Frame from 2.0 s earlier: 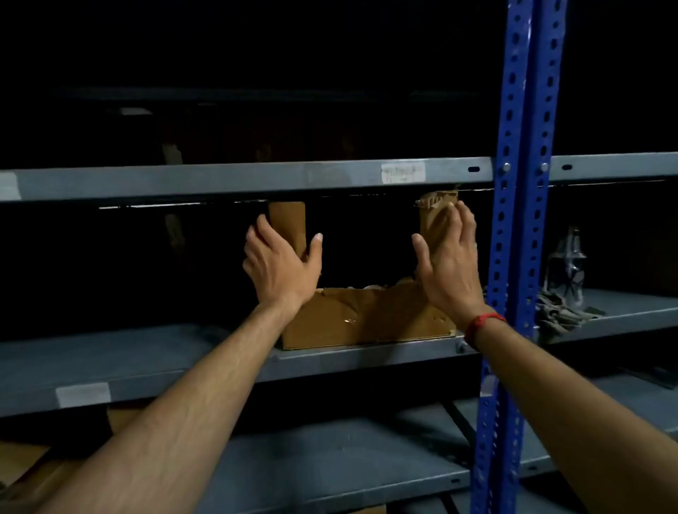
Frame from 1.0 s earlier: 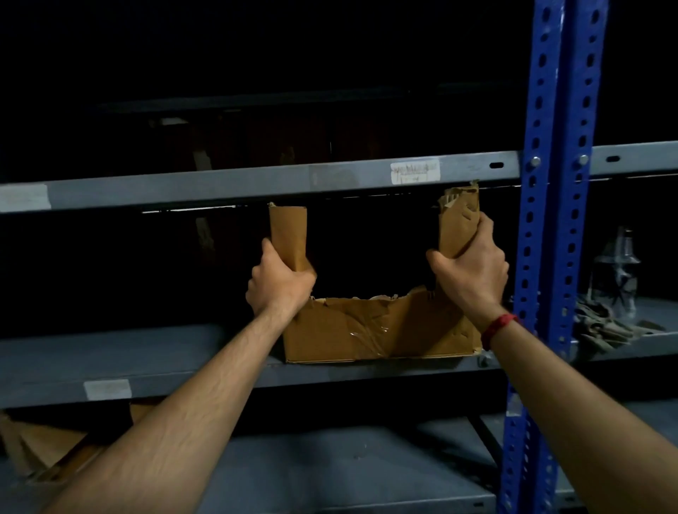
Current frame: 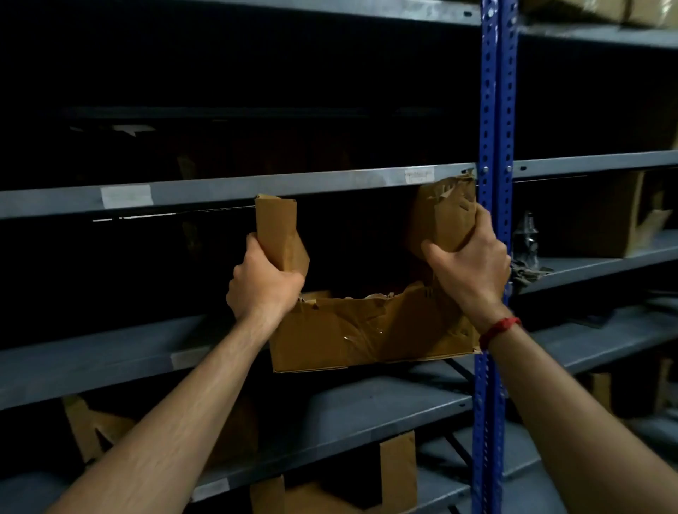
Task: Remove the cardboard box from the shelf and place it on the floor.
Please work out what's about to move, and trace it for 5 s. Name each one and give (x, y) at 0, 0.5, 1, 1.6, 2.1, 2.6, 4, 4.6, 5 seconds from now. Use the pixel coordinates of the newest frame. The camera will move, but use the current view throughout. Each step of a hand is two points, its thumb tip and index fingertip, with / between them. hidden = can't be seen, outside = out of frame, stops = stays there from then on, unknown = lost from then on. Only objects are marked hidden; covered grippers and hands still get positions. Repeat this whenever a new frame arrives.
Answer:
torn open cardboard box: (371, 305) (345, 337) (341, 441) hidden hidden outside outside outside outside
left hand: (298, 266)/(265, 243) (251, 289)/(210, 250) (192, 328)/(136, 262) (149, 390)/(95, 277) outside/(223, 427) outside/(313, 503) outside outside outside
right hand: (425, 235)/(471, 203) (426, 243)/(496, 196) (504, 266)/(673, 167) unknown

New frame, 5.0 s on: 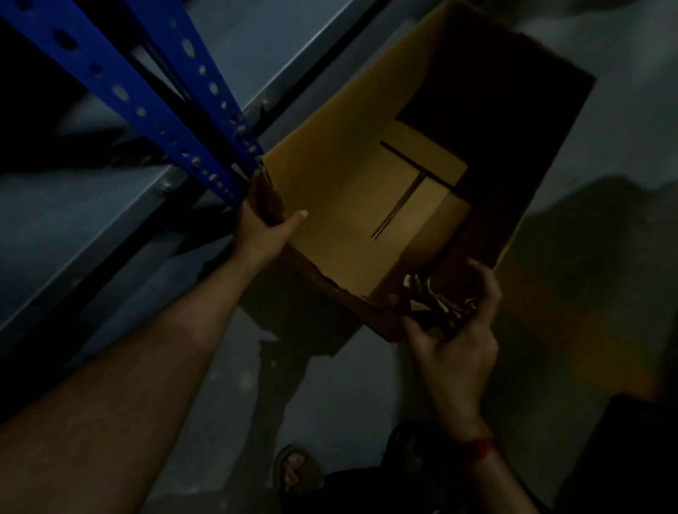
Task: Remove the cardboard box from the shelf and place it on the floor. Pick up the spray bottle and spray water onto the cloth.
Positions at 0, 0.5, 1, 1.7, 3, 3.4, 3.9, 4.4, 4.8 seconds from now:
torn open cardboard box: (418, 175) (409, 174) outside outside hidden hidden hidden hidden hidden
left hand: (305, 214)/(255, 180) (303, 216)/(268, 194) (211, 52)/(165, 29) unknown
right hand: (399, 310)/(467, 265) (352, 297)/(386, 257) (292, 30)/outside unknown

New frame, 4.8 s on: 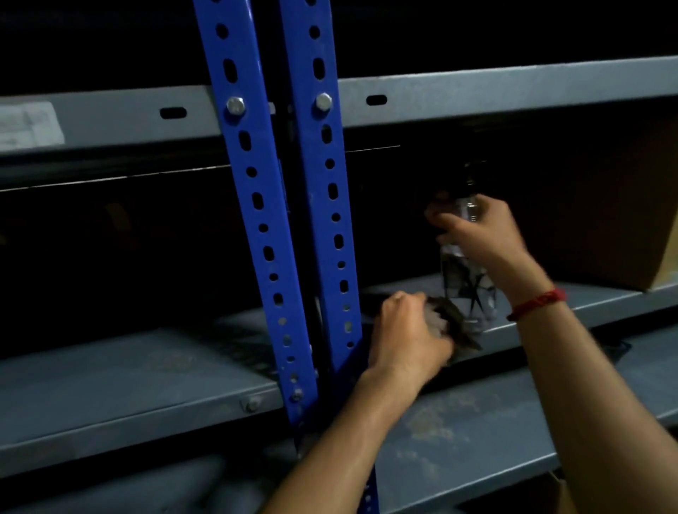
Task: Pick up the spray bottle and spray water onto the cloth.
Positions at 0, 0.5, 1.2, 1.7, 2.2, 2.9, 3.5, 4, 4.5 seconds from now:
clear spray bottle with black trigger: (468, 260) (471, 444) outside outside outside outside (314, 509) (472, 323) (411, 274)
crumpled grey cloth: (447, 323) (269, 379) (46, 451) (63, 431) (93, 410) (149, 398) (175, 395) (171, 393) (158, 345)
left hand: (447, 335)/(435, 313) (249, 324)/(271, 296) outside/(47, 367) outside/(63, 345) outside/(75, 339) (88, 401)/(147, 351) (133, 391)/(141, 326) (136, 353)/(144, 331) (111, 311)/(143, 271)
right hand: (432, 214)/(442, 206) (393, 390)/(378, 309) outside outside outside outside (208, 498)/(246, 506) (443, 209)/(449, 228) (386, 208)/(394, 222)

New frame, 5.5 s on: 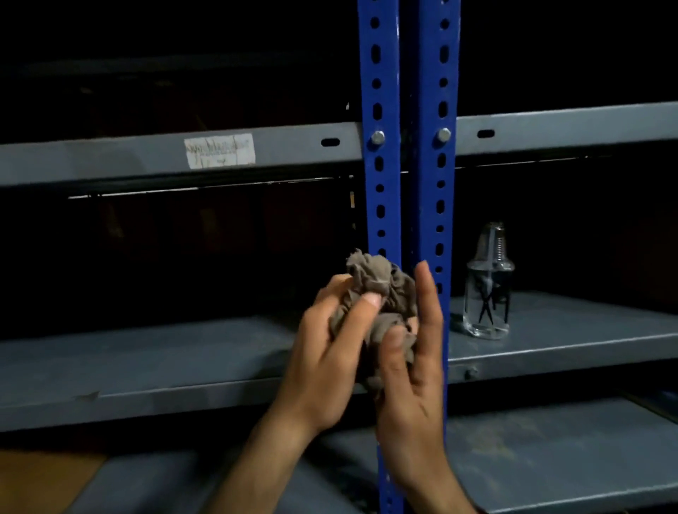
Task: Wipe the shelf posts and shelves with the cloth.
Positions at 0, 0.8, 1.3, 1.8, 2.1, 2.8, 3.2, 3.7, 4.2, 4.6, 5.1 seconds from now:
crumpled grey cloth: hidden (401, 106) (381, 144) (388, 348) (389, 346) (390, 365) (387, 275) (381, 311) (383, 279) (366, 100) (190, 121)

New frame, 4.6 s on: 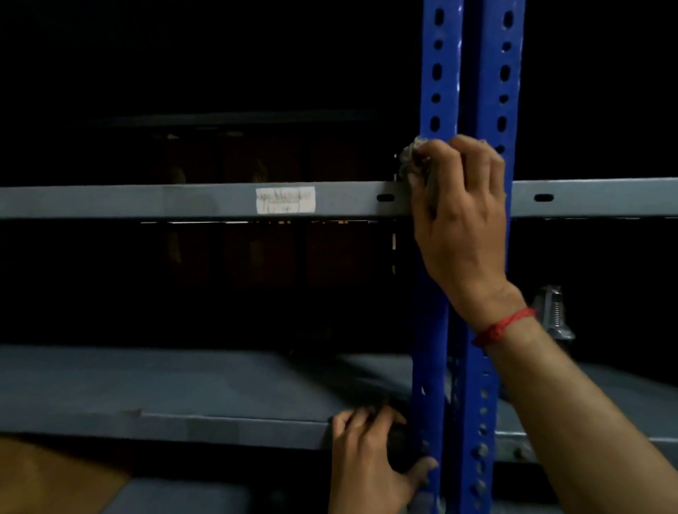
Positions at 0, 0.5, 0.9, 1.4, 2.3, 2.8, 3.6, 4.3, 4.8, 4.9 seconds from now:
crumpled grey cloth: (424, 164) (264, 175) (383, 169) (258, 176) (159, 180) (297, 181) (207, 179) outside (13, 176) outside
left hand: (450, 463)/(408, 429) (385, 444)/(382, 399) (375, 399)/(365, 377) (130, 203)/(108, 187) (138, 211)/(109, 188) (140, 211)/(111, 188) (53, 211)/(38, 170) outside/(2, 191) outside outside
right hand: (424, 168)/(434, 142) (249, 197)/(238, 175) (382, 181)/(382, 161) (235, 200)/(237, 175) (159, 194)/(157, 180) (288, 181)/(298, 162) (195, 172)/(207, 160) outside outside/(15, 163) outside

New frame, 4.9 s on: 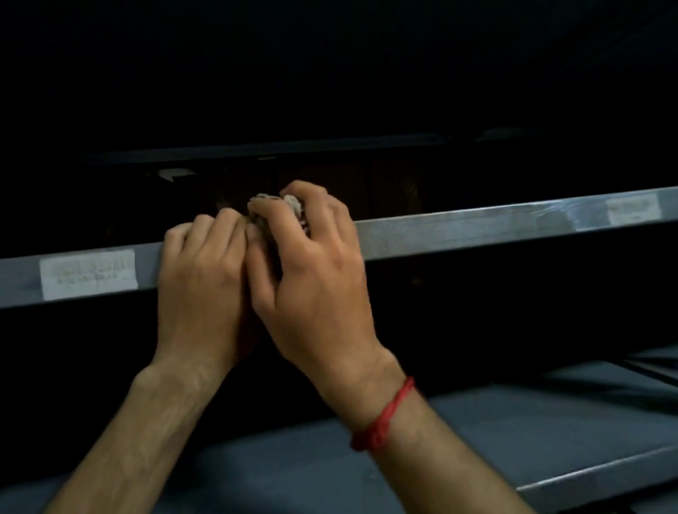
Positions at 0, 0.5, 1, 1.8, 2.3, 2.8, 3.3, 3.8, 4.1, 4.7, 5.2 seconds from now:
crumpled grey cloth: (278, 215) (453, 208) (284, 230) (56, 252) (128, 245) (240, 237) (34, 272) outside outside outside outside
left hand: (266, 251)/(249, 238) (321, 261)/(261, 236) (253, 274)/(210, 227) (69, 281)/(46, 272) (92, 282)/(43, 272) (95, 296)/(50, 268) outside outside outside outside outside
right hand: (260, 233)/(265, 206) (443, 211)/(450, 191) (274, 241)/(276, 210) (50, 261)/(56, 237) (110, 253)/(132, 215) (228, 247)/(252, 219) (22, 287)/(26, 239) outside outside outside outside

